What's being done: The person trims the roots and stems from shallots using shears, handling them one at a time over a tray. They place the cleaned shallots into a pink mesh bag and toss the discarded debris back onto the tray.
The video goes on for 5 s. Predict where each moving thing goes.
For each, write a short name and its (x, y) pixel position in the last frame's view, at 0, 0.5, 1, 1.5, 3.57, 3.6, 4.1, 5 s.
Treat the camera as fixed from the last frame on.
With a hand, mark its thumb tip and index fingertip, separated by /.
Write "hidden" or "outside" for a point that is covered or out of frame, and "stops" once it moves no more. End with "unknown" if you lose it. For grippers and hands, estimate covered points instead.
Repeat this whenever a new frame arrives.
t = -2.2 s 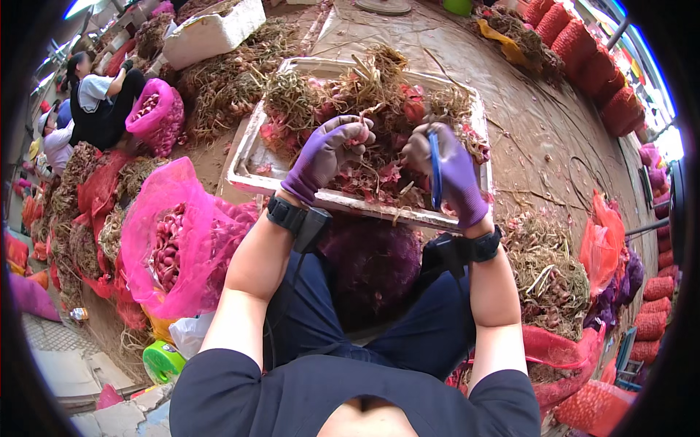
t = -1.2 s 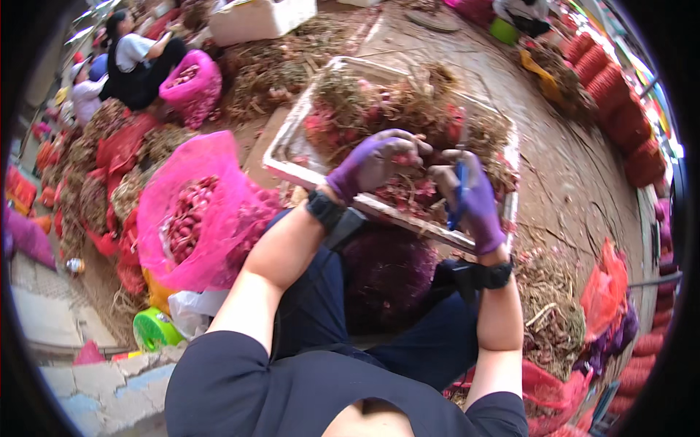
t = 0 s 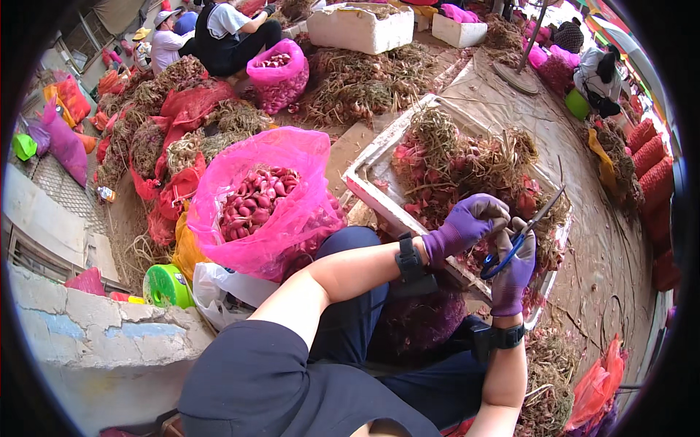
blue-handled shears: (527, 227) (542, 232) (501, 219) (496, 226) (496, 225) (495, 226) (514, 227) (528, 228)
small red shallot: (503, 224) (510, 236) (479, 178) (489, 189) (483, 187) (483, 188) (486, 199) (503, 230)
left hand: (502, 218)/(507, 212) (508, 239)/(516, 227) (469, 172)/(476, 180) (477, 185)/(486, 183) (483, 197)/(486, 176) (484, 198)/(487, 176) (488, 207)/(491, 187) (492, 241)/(509, 224)
right hand: (504, 231)/(513, 219) (523, 235)/(533, 219) (474, 236)/(507, 222) (472, 234)/(499, 228) (475, 236)/(499, 230) (475, 236)/(499, 231) (490, 231)/(504, 229) (512, 229)/(516, 223)

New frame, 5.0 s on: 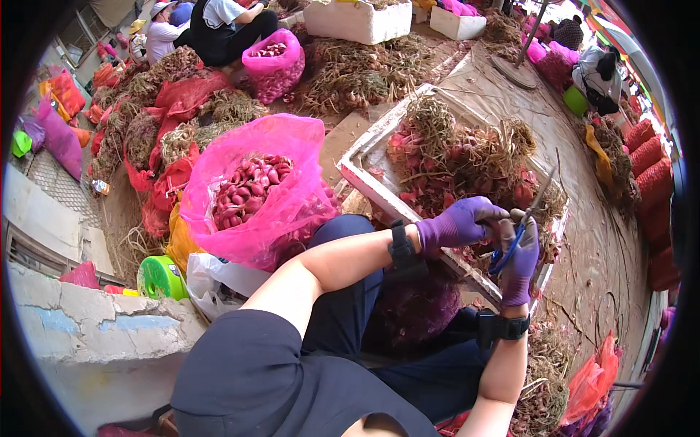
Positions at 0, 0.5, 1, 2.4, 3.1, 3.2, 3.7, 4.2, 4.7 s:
blue-handled shears: (525, 220) (522, 220) (519, 221) (517, 219) (513, 233) (511, 242) (546, 266) (467, 313) (522, 300)
small red shallot: (500, 221) (498, 215) (489, 210) (478, 210) (244, 157) hidden hidden hidden hidden
left hand: (489, 232)/(506, 215) (491, 226)/(509, 207) (488, 217)/(504, 191) (473, 198)/(480, 208) (250, 158)/(253, 166) (275, 178)/(269, 162) (322, 185)/(324, 172) (281, 195)/(280, 191) (293, 194)/(297, 183)
right hand: (509, 220)/(513, 214) (502, 223)/(511, 212) (500, 220)/(509, 211) (505, 215)/(500, 216) (497, 229)/(502, 215) (493, 240)/(501, 224) (523, 267)/(530, 237) (436, 324)/(460, 280) (506, 305)/(513, 277)

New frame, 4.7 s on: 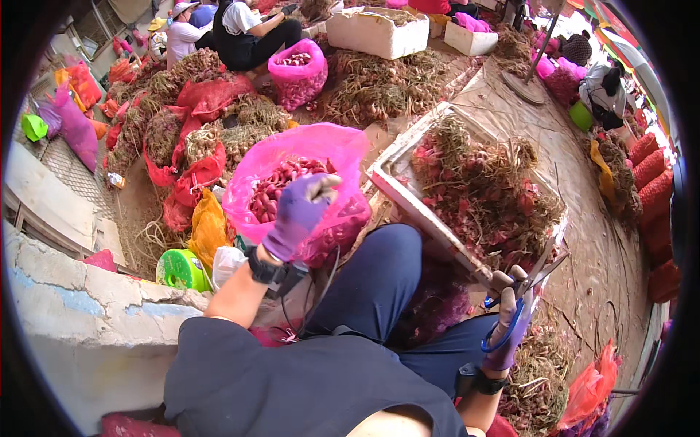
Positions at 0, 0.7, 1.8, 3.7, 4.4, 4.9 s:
blue-handled shears: (525, 286) (529, 290) (512, 290) (475, 169) (512, 173) (476, 236)
small cluster of shallots with papery skin: hidden hidden hidden (463, 182) (488, 195) (452, 176)
left hand: (335, 193)/(339, 183) (466, 200)/(459, 171) (502, 153)/(499, 144) (470, 180)/(469, 182) (493, 197)/(491, 196) (457, 161)/(460, 169)
right hand: (512, 289)/(517, 268) (516, 294)/(518, 277) (496, 291)/(500, 279) (470, 179)/(481, 161) (506, 182)/(514, 174) (484, 238)/(460, 241)

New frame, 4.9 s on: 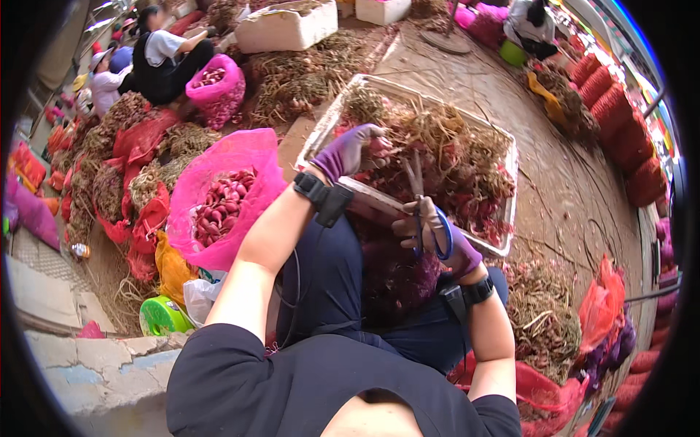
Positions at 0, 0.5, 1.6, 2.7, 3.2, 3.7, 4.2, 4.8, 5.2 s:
blue-handled shears: (420, 199) (412, 180) (492, 174) (495, 172) (485, 172) (489, 178) stops
small cluster of shallots with papery skin: (380, 145) (374, 173) (461, 181) (462, 181) (459, 177) (462, 189) (458, 172) stops
left hand: (380, 129)/(387, 136) (376, 154)/(382, 163) (452, 188)/(463, 164) (457, 185)/(465, 166) (454, 179)/(460, 166) (457, 196)/(464, 181) (452, 176)/(453, 163) (437, 167)/(455, 166) (458, 181)/(467, 172)
right hand: (427, 199)/(406, 208) (406, 180)/(403, 193) (472, 184)/(479, 168) (475, 184)/(480, 166) (468, 187)/(470, 165) (476, 182)/(481, 177) (466, 181)/(475, 170) stops

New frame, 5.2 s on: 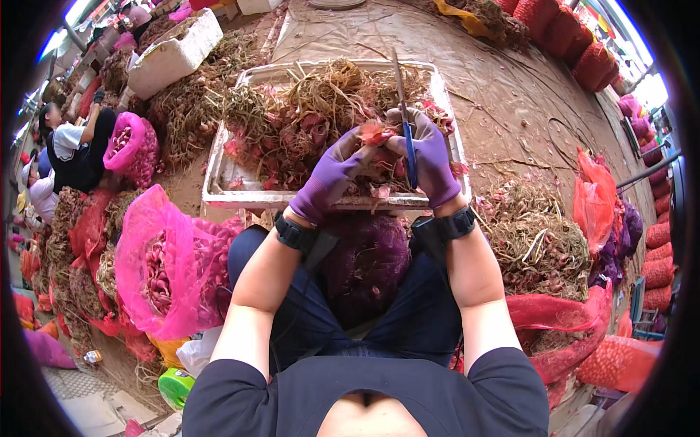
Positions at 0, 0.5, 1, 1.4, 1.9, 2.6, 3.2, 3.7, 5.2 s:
blue-handled shears: (406, 123) (399, 126) (423, 114) (427, 117) (384, 140) (401, 118) (428, 113) (403, 115) (434, 104)
small cluster of shallots with papery skin: (373, 137) (368, 147) (375, 147) (351, 117) (331, 119) (368, 148) (348, 131) (363, 135) (368, 122)
left hand: (370, 142)/(379, 126) (379, 159)/(382, 133) (381, 159)/(380, 145) (334, 121)/(357, 107) (324, 123)/(340, 116) (352, 134)/(376, 127) (358, 135)/(369, 132) (367, 136)/(370, 117) (368, 122)/(385, 123)
right hand: (387, 140)/(388, 114) (386, 148)/(383, 120) (402, 132)/(405, 111) (417, 111)/(409, 104) (366, 145)/(373, 143) (387, 137)/(391, 114) (408, 111)/(409, 110) (386, 120)/(384, 120) (411, 110)/(418, 97)

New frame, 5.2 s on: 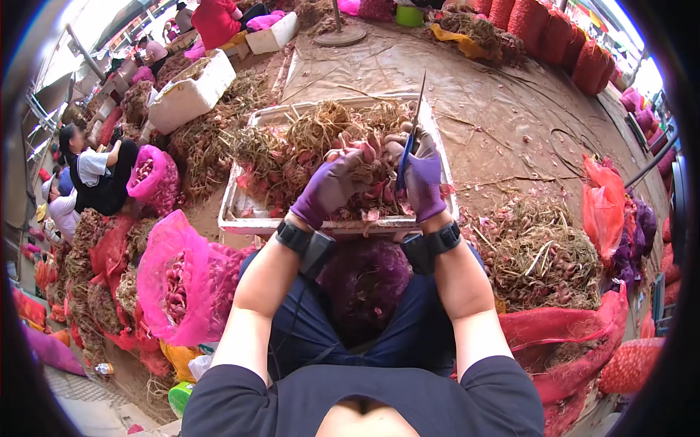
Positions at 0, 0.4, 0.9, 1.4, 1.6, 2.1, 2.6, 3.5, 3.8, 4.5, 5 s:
blue-handled shears: (412, 132) (395, 140) (384, 147) (372, 144) (406, 136) (388, 144) (396, 140) (395, 139) (429, 138) (404, 136) (392, 139)
small cluster of shallots with papery skin: (354, 155) (352, 156) (350, 161) (348, 169) (340, 154) (344, 155) (347, 154) (358, 155) (363, 182) (370, 153) (359, 152)
left hand: (354, 155)/(369, 154) (368, 152)/(375, 148) (370, 165)/(376, 148) (367, 176)/(367, 180) (342, 147)/(352, 149) (349, 149)/(356, 151) (364, 167)/(365, 146) (367, 167)/(369, 139) (369, 184)/(369, 159) (354, 147)/(356, 141) (359, 156)/(358, 151)
right hand: (391, 141)/(398, 128) (378, 154)/(386, 135) (375, 163)/(376, 143) (377, 163)/(378, 151) (389, 143)/(391, 139) (380, 149)/(372, 142) (382, 145)/(378, 142) (385, 140)/(373, 146) (416, 132)/(406, 135) (384, 143)/(389, 134) (372, 152)/(377, 135)

